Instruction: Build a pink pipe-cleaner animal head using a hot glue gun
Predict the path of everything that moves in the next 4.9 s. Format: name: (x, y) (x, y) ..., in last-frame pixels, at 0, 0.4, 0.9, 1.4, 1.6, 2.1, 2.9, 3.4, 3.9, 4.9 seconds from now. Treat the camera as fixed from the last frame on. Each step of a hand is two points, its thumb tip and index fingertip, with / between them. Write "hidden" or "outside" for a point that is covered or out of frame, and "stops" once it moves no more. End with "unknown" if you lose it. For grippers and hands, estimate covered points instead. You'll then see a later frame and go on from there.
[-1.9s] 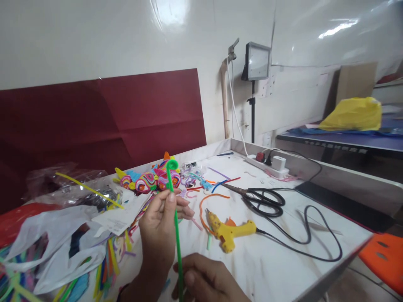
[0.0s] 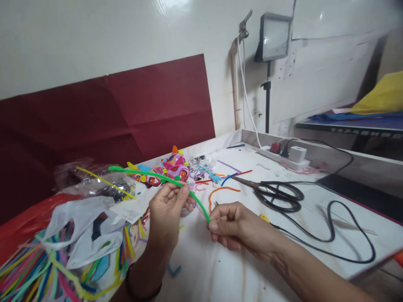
green pipe cleaner: (165, 179) (134, 197) (185, 236) (219, 214) (219, 213) (211, 204) (197, 224) (211, 205) (208, 200) (194, 215)
left hand: (189, 186)/(186, 188) (181, 187)/(178, 188) (190, 196)/(200, 196) (222, 218)/(219, 222) (216, 217)/(217, 224) (210, 206)/(212, 223) (209, 213)/(214, 226) (208, 207)/(210, 215) (206, 202)/(207, 210) (206, 203)/(208, 212)
right hand: (206, 226)/(213, 229) (209, 203)/(213, 209) (225, 197)/(232, 205) (224, 212)/(226, 224) (226, 210)/(226, 221) (210, 205)/(216, 213) (219, 211)/(217, 218) (216, 203)/(219, 215) (207, 200)/(209, 204) (216, 204)/(216, 213)

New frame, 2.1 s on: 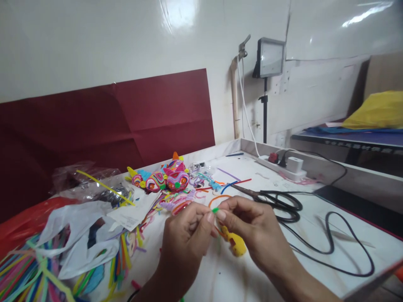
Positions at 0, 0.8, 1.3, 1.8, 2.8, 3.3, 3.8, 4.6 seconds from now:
green pipe cleaner: (215, 211) (200, 231) (214, 212) (211, 207) (197, 221) (214, 208) (203, 225) (218, 209)
left hand: (214, 213)/(215, 230) (212, 220)/(217, 233) (211, 214)/(213, 222) (210, 209)/(210, 216) (209, 210)/(211, 219) (213, 210)/(213, 217) (209, 215)/(215, 223) (213, 210)/(216, 219)
right hand: (214, 212)/(219, 220) (222, 218)/(220, 226) (219, 210)/(222, 222) (211, 206)/(212, 211) (219, 211)/(219, 220) (215, 208)/(216, 212) (224, 214)/(220, 222) (217, 212)/(220, 212)

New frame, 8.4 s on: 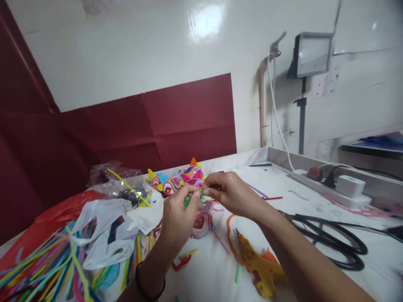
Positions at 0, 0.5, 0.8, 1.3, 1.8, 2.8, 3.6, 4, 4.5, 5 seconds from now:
green pipe cleaner: (188, 201) (188, 191) (186, 186) (180, 188) (189, 176) (176, 189) (174, 188) (179, 189) (189, 179) (178, 188)
left hand: (196, 192)/(200, 194) (198, 184)/(199, 186) (196, 179)/(197, 180) (188, 178)/(191, 180) (185, 176)/(187, 178) (184, 178)/(188, 180) (181, 179)/(186, 182) (185, 181)/(190, 184) (187, 178)/(189, 182) (184, 180)/(189, 182)
right hand: (206, 190)/(206, 198) (203, 184)/(207, 189) (201, 178)/(204, 182) (193, 177)/(195, 181) (188, 173)/(190, 177) (191, 178)/(189, 182) (190, 176)/(186, 176) (196, 179)/(194, 185) (189, 175)/(189, 178) (194, 177)/(190, 179)

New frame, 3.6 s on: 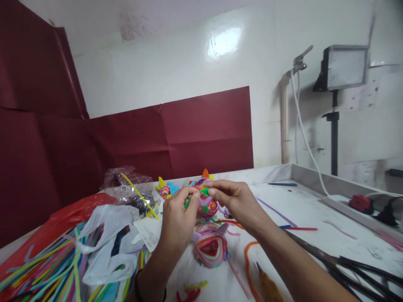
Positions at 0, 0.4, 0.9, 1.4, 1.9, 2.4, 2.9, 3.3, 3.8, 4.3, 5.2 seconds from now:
green pipe cleaner: (188, 203) (193, 204) (205, 194) (191, 203) (191, 205) (204, 196) (189, 202) (191, 204) (191, 203) (193, 203) (182, 206)
left hand: (196, 193)/(201, 197) (200, 196)/(206, 200) (203, 193)/(204, 197) (199, 195)/(204, 197) (199, 195)/(205, 199) (199, 194)/(203, 198) (196, 194)/(202, 196) (200, 197)/(206, 198) (200, 195)/(204, 196) (198, 197)/(205, 198) (180, 181)/(177, 182)
right hand: (207, 191)/(202, 191) (213, 195)/(210, 202) (206, 190)/(205, 193) (211, 192)/(205, 194) (211, 194)/(210, 203) (205, 192)/(206, 199) (208, 194)/(204, 196) (211, 195)/(210, 204) (205, 192)/(207, 197) (210, 194)/(205, 199) (205, 200)/(207, 207)

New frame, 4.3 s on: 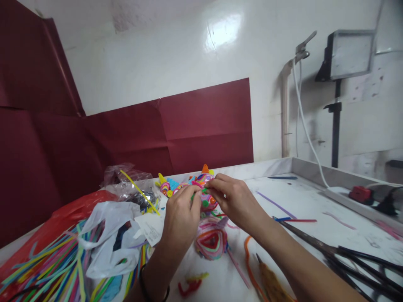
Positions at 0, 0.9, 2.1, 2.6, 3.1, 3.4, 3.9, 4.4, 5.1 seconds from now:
green pipe cleaner: (193, 198) (181, 202) (177, 177) (178, 179) (179, 178) (189, 179) (182, 179) (184, 178) (186, 181)
left hand: (197, 192)/(204, 192) (178, 176)/(176, 178) (185, 177)/(183, 183) (194, 181)/(188, 185) (197, 185)/(193, 187) (204, 191)/(202, 190) (198, 183)/(192, 189) (197, 186)/(195, 193) (198, 183)/(195, 191)
right hand: (209, 189)/(205, 194) (204, 194)/(206, 201) (195, 202)/(193, 193) (197, 190)/(203, 195) (198, 196)/(209, 201) (210, 200)/(214, 208) (198, 188)/(203, 192) (199, 198)/(206, 201) (202, 194)/(207, 195)

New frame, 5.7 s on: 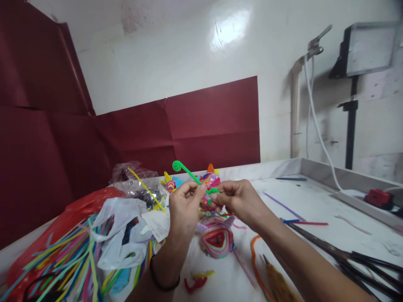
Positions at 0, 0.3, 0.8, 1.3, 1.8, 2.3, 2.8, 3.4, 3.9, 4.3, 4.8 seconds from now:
green pipe cleaner: (195, 179) (203, 180) (201, 180) (193, 181) (194, 180) (205, 183) (198, 180) (200, 181) (223, 200) (209, 188) (196, 180)
left hand: (206, 185)/(203, 193) (210, 190)/(209, 200) (211, 185)/(208, 195) (203, 179)/(201, 188) (204, 183)/(203, 192) (212, 190)/(212, 201) (206, 186)/(206, 197) (208, 185)/(206, 197) (229, 201)/(225, 213) (215, 189)/(216, 200) (206, 180)/(205, 190)
right hand: (209, 197)/(215, 205) (219, 201)/(224, 211) (223, 200)/(224, 207) (203, 189)/(208, 194) (210, 194)/(214, 204) (222, 200)/(223, 210) (216, 197)/(215, 202) (211, 197)/(214, 203) (227, 180)/(216, 172) (225, 184)/(221, 182) (211, 187)/(210, 185)

